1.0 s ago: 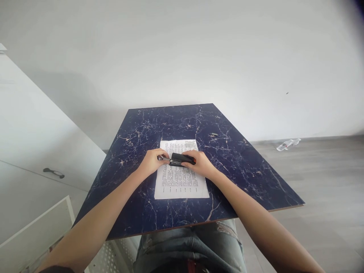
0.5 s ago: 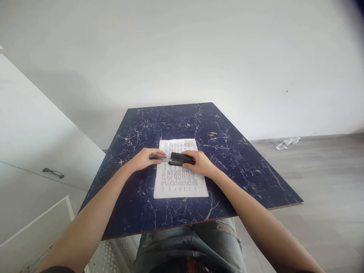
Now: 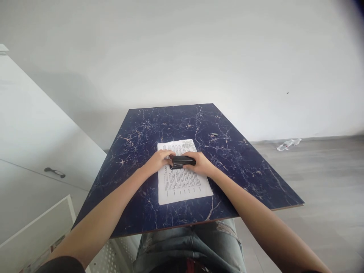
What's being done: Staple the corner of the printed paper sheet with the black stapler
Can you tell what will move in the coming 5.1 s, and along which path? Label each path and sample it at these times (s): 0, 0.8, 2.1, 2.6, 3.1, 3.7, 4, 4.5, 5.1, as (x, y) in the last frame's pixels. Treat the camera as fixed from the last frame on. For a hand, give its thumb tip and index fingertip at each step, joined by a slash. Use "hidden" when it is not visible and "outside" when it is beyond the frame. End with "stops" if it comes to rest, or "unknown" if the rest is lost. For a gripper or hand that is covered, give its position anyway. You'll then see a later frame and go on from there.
black stapler: (182, 162) (231, 162) (213, 165) (144, 171) stops
printed paper sheet: (183, 173) (230, 171) (214, 176) (142, 184) stops
small strip of staples: (214, 135) (214, 135) (214, 135) (214, 135) (210, 135) (141, 138) (143, 141) stops
left hand: (172, 160)/(176, 158) (150, 147)/(149, 144) unknown
right hand: (185, 166)/(181, 159) (234, 168)/(229, 157) (214, 172)/(204, 161) (140, 181)/(138, 177) (212, 136)/(209, 134) (143, 141)/(138, 139) (149, 139)/(147, 138) (190, 148)/(187, 149) (144, 177)/(141, 172)

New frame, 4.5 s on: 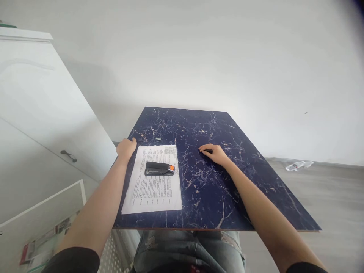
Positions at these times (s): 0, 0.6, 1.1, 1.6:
black stapler: (160, 168) (157, 169) (189, 169) (189, 169)
printed paper sheet: (154, 178) (154, 179) (187, 179) (186, 180)
left hand: (134, 139)/(128, 144) (134, 139)/(128, 143) (135, 136)/(126, 135) (177, 150)/(178, 145)
right hand: (204, 153)/(201, 153) (158, 173)/(156, 168) (190, 173)/(188, 169) (191, 174)/(188, 170)

